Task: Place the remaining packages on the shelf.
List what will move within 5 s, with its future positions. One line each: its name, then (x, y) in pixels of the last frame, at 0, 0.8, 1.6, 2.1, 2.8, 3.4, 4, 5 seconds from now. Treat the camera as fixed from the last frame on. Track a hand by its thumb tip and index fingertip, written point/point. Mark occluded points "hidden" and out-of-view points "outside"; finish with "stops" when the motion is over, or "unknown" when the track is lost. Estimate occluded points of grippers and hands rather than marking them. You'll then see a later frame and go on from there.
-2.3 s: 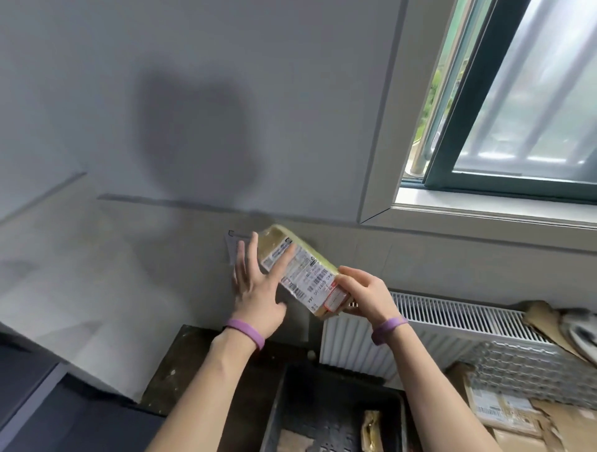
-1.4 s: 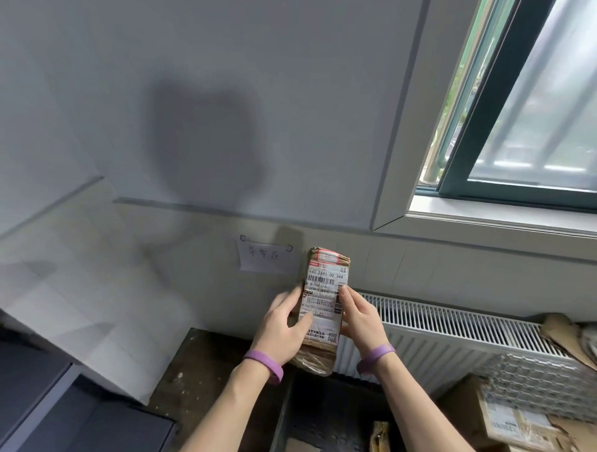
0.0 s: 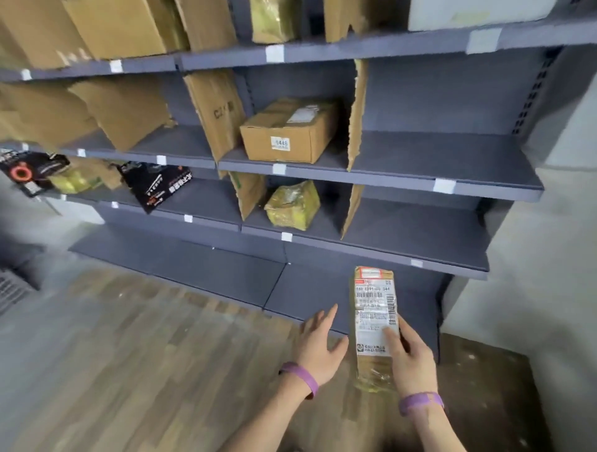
long narrow yellow-taped parcel: (374, 326) (229, 281) (165, 255) (138, 248) (105, 236) (137, 216) (147, 213) (151, 213)
left hand: (345, 333)/(334, 300) (156, 289)/(151, 269) (113, 234)/(109, 220) (85, 226)/(80, 215) (36, 215)/(39, 205) (79, 194)/(86, 185) (93, 186)/(102, 180) (95, 197)/(102, 193)
right hand: (386, 327)/(381, 313) (185, 268)/(176, 259) (134, 222)/(133, 219) (103, 215)/(98, 211) (51, 206)/(49, 202) (95, 184)/(91, 182) (100, 188)/(110, 183) (103, 198)/(106, 193)

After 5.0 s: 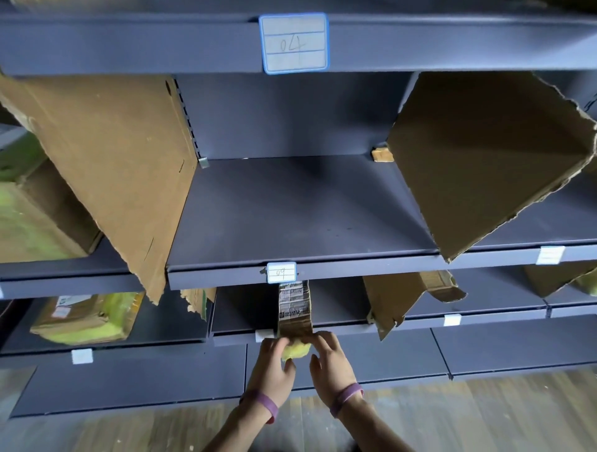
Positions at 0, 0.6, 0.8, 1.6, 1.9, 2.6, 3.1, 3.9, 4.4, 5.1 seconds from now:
long narrow yellow-taped parcel: (295, 317) (291, 304) (292, 304) (280, 281) (280, 281) hidden hidden hidden hidden hidden
left hand: (290, 358)/(292, 340) (288, 332)/(285, 301) (285, 331)/(281, 302) outside/(493, 406) outside outside outside outside outside outside
right hand: (317, 355)/(301, 336) (316, 322)/(295, 289) (315, 318)/(295, 286) outside/(533, 441) outside outside outside outside outside outside

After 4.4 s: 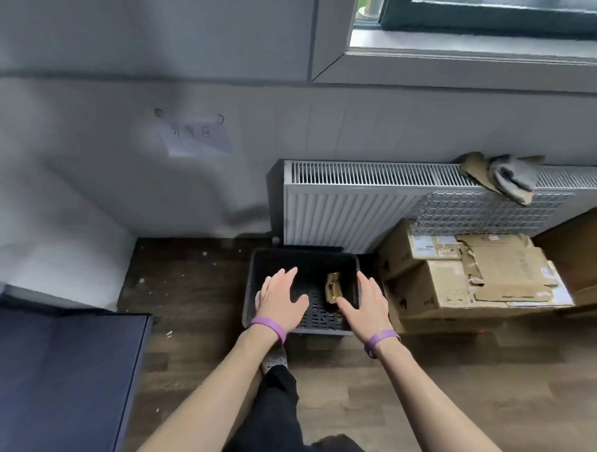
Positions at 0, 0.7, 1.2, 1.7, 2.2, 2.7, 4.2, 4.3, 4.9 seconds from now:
small crumpled brown cardboard parcel: (333, 288) (333, 288) (333, 284) (331, 286) (324, 257) (321, 183) (308, 164) (303, 164) (229, 185)
left hand: (303, 292)/(294, 265) (320, 271)/(315, 258) (326, 293)/(322, 281) (329, 293)/(328, 290) (329, 240)/(312, 252) (316, 179)/(305, 193) (292, 145)/(290, 152) (286, 145)/(282, 154) (199, 175)/(196, 183)
right hand: (338, 295)/(359, 271) (334, 272)/(345, 260) (330, 294)/(337, 284) (332, 295)/(336, 287) (326, 271)/(321, 259) (342, 196)/(355, 187) (335, 140)/(337, 144) (329, 138)/(333, 141) (240, 160)/(239, 164)

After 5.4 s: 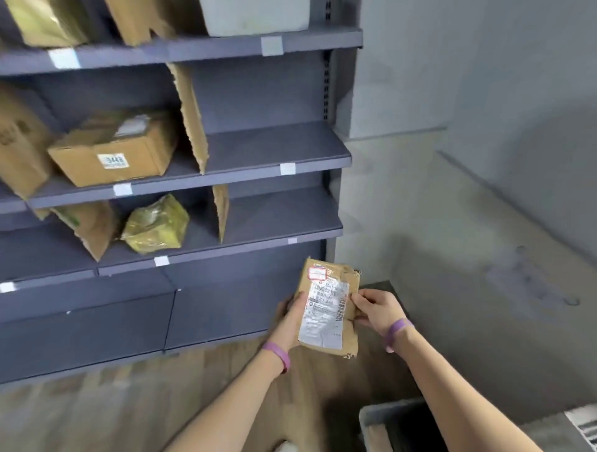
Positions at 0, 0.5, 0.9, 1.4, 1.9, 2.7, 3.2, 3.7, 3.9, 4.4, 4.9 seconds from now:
small crumpled brown cardboard parcel: (328, 308) (246, 294) (261, 275) (283, 244) (282, 237) (283, 226) (282, 224) (283, 222) (282, 218) (282, 208) (282, 208)
left hand: (305, 289)/(306, 295) (208, 278)/(218, 280) (231, 251)/(235, 257) (264, 218)/(267, 229) (270, 213)/(269, 230) (272, 215)/(272, 218) (279, 229)/(272, 218) (278, 225)/(272, 209) (279, 223)/(272, 208) (261, 199)/(254, 181) (204, 137)/(195, 103)
right hand: (351, 295)/(346, 306) (254, 272)/(247, 280) (269, 252)/(268, 260) (293, 219)/(293, 222) (288, 231)/(292, 231) (291, 209)/(293, 211) (298, 229)/(291, 213) (299, 224)/(291, 207) (295, 220)/(292, 203) (275, 203)/(276, 183) (238, 145)/(238, 114)

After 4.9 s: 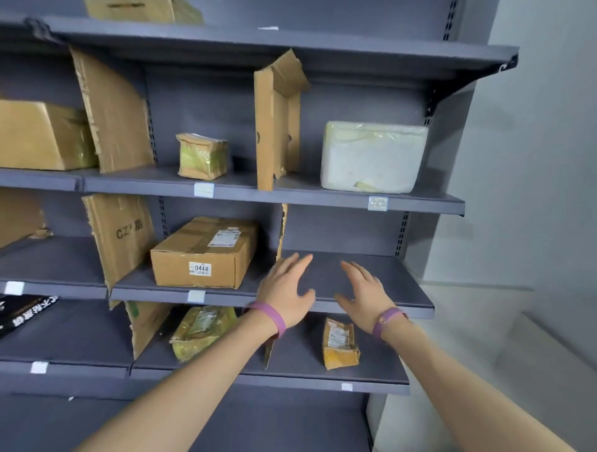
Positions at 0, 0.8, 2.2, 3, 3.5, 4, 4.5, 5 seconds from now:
left hand: (312, 284)/(309, 249) (352, 226)/(351, 193) (362, 199)/(352, 176) (208, 180)/(204, 151) (179, 195)/(180, 164) (188, 201)/(188, 168) (160, 220)/(169, 198) (168, 277)/(175, 243)
right hand: (337, 292)/(341, 260) (420, 223)/(421, 189) (396, 210)/(399, 181) (218, 208)/(211, 166) (189, 200)/(189, 164) (197, 205)/(201, 170) (189, 230)/(178, 209) (218, 282)/(215, 253)

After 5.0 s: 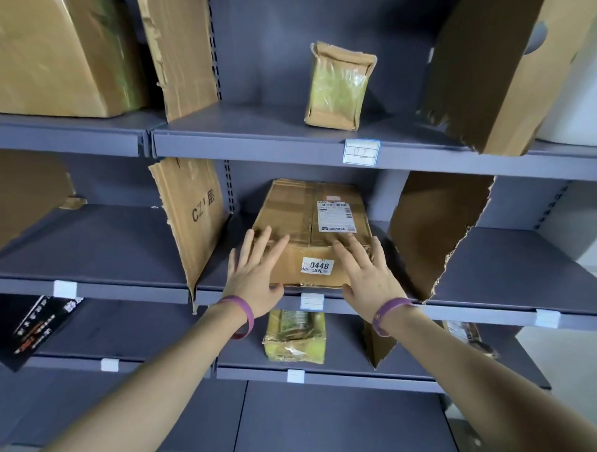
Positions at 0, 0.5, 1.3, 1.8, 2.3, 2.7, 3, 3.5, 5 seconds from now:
left hand: (277, 280)/(285, 233) (275, 297)/(281, 249) (272, 365)/(278, 327) (280, 360)/(279, 324) (318, 383)/(320, 343) (434, 411)/(433, 367) (477, 395)/(468, 357) (482, 380)/(467, 343) (301, 449)/(293, 380)
right hand: (349, 287)/(337, 244) (349, 298)/(332, 258) (326, 370)/(313, 333) (319, 364)/(313, 324) (358, 389)/(347, 346) (470, 404)/(455, 356) (519, 400)/(503, 355) (508, 385)/(488, 347) (330, 434)/(332, 368)

